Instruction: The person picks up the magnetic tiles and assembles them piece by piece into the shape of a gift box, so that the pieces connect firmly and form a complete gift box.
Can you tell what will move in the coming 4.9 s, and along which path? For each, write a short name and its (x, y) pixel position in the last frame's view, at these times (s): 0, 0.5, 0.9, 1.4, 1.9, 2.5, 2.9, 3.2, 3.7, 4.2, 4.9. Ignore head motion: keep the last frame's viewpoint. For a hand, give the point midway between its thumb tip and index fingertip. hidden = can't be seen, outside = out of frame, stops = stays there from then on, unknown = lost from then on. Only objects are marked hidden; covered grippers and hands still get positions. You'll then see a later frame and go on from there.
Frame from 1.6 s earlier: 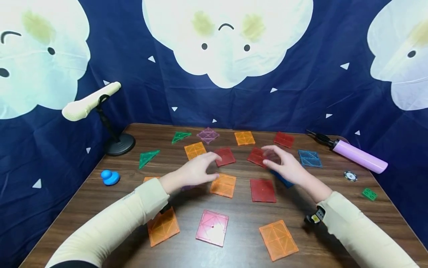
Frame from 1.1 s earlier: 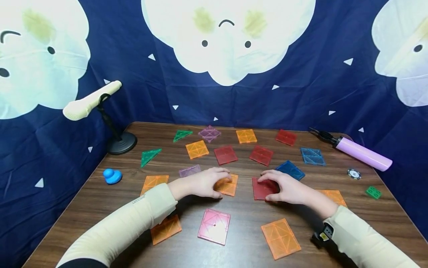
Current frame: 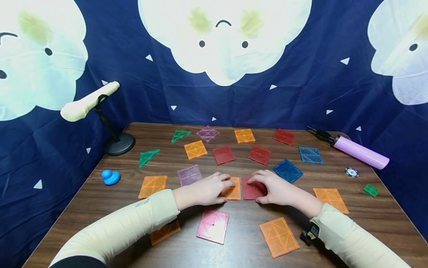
red square magnetic tile: (259, 155) (259, 155) (258, 154) (254, 157) (248, 166) stops
red square magnetic tile: (224, 155) (224, 155) (224, 155) (224, 155) (224, 155) (224, 155) (224, 155) (224, 155) (225, 154) (225, 162) (228, 168)
right hand: (246, 192) (245, 184) (253, 156) (247, 161) (241, 170) (242, 172) (243, 180) (245, 189) stops

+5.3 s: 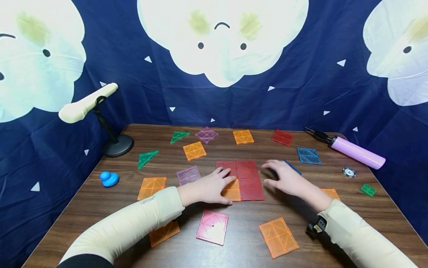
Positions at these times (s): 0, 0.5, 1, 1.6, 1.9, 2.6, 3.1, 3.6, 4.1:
dark blue square magnetic tile: (293, 167) (283, 170) (273, 168) (268, 169) stops
orange square magnetic tile: (331, 195) (331, 195) (331, 195) (331, 195) (331, 195) (326, 199) (300, 196) (275, 194) (269, 190)
right hand: (258, 174) (275, 173) (267, 173) (264, 174) (277, 176) (320, 206) (293, 202) (271, 198) (266, 196)

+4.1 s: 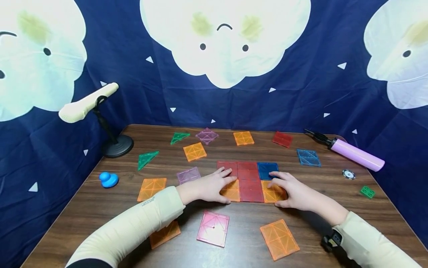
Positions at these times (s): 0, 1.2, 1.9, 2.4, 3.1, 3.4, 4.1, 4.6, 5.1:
purple square magnetic tile: (189, 176) (203, 187) (206, 189) (205, 189) (205, 189) (205, 189) (207, 189) stops
orange square magnetic tile: (195, 152) (195, 152) (195, 152) (198, 150) (204, 158) (207, 163) stops
left hand: (228, 190) (196, 191) (201, 190) (197, 155) (200, 162) (204, 168) (210, 180) (211, 185) (211, 186)
right hand: (267, 197) (260, 192) stops

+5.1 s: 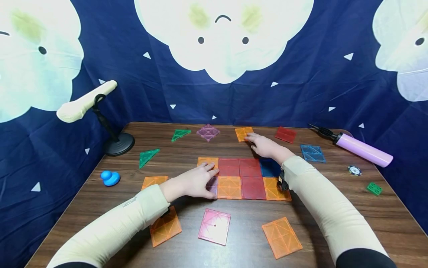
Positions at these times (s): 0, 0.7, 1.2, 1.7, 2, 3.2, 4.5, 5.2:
orange square magnetic tile: (245, 134) (247, 148) (246, 151) (254, 152) stops
purple square magnetic tile: (208, 132) (208, 132) (208, 132) (208, 132) (208, 132) (230, 150) stops
right hand: (243, 142) (243, 156) (241, 157) (219, 138) (219, 136) (229, 155) (265, 186) (265, 186)

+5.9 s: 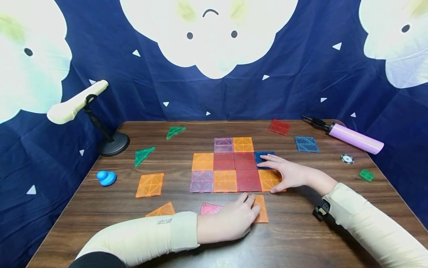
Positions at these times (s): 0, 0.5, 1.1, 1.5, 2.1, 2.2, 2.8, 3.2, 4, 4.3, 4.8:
dark blue square magnetic tile: (265, 159) (265, 159) (265, 159) (265, 159) (265, 159) (265, 159) (265, 159) (265, 159) (264, 154) (262, 153) (259, 152)
orange square magnetic tile: (270, 180) (270, 180) (271, 179) (271, 180) (271, 180) (272, 180) (272, 180) (272, 180) (269, 175) (267, 174) (263, 173)
orange square magnetic tile: (257, 209) (256, 205) (253, 205) (253, 205) (253, 205) (253, 205) (253, 205) (254, 205) (254, 193) (256, 189) (255, 187)
pink square magnetic tile: (210, 210) (210, 210) (213, 222) (214, 215) (228, 205) (228, 205) (236, 209) hidden hidden hidden hidden
left hand: (247, 218) (247, 211) (225, 217) (208, 224) (222, 212) (222, 213) (239, 208) (239, 205) (241, 193) stops

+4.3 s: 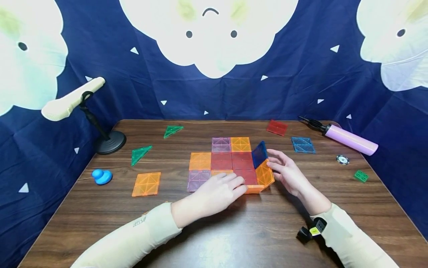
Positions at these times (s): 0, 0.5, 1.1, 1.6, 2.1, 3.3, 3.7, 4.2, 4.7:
orange square magnetic tile: (221, 173) (221, 173) (221, 173) (221, 173) (221, 173) (222, 175) (216, 165) (215, 160) (215, 160)
red square magnetic tile: (246, 178) (246, 178) (246, 178) (246, 178) (246, 178) (244, 176) (229, 176) (216, 174) (216, 174)
red square magnetic tile: (242, 161) (242, 161) (242, 161) (242, 161) (242, 161) (244, 161) (241, 165) (238, 173) (239, 172)
red square magnetic tile: (221, 161) (221, 161) (221, 161) (221, 161) (221, 161) (224, 159) (228, 155) (236, 159) (236, 159)
dark blue square magnetic tile: (259, 154) (256, 153) (256, 152) (256, 152) (256, 152) (257, 154) (256, 168) (243, 183) (243, 183)
orange square magnetic tile: (264, 174) (260, 173) (260, 172) (260, 173) (260, 172) (259, 173) (240, 184) (216, 186) (216, 185)
purple square magnetic tile: (199, 180) (199, 180) (199, 181) (199, 180) (204, 177) (209, 164) (206, 152) (214, 144) (215, 144)
orange square magnetic tile: (200, 161) (200, 161) (200, 161) (201, 160) (205, 155) (212, 147) (221, 141) (235, 142) (236, 143)
orange square magnetic tile: (241, 144) (241, 144) (241, 144) (241, 144) (241, 144) (244, 145) (255, 153) (257, 173) (263, 177)
purple square magnetic tile: (221, 144) (221, 144) (221, 144) (221, 144) (221, 144) (225, 143) (242, 144) (256, 157) (257, 158)
orange square magnetic tile: (252, 189) (251, 187) (249, 187) (249, 187) (249, 187) (245, 188) (221, 185) (202, 173) (203, 173)
pink square magnetic tile: hidden hidden (223, 188) (223, 188) (223, 188) (220, 184) (204, 169) (203, 152) (203, 152)
left hand: (237, 191) (237, 191) (190, 161) (183, 160) (195, 163) (202, 169) (192, 154) (196, 138) (196, 157)
right hand: (263, 156) (253, 159) (253, 159) (254, 159) (254, 159) (254, 142) (261, 158) (255, 171) (266, 158)

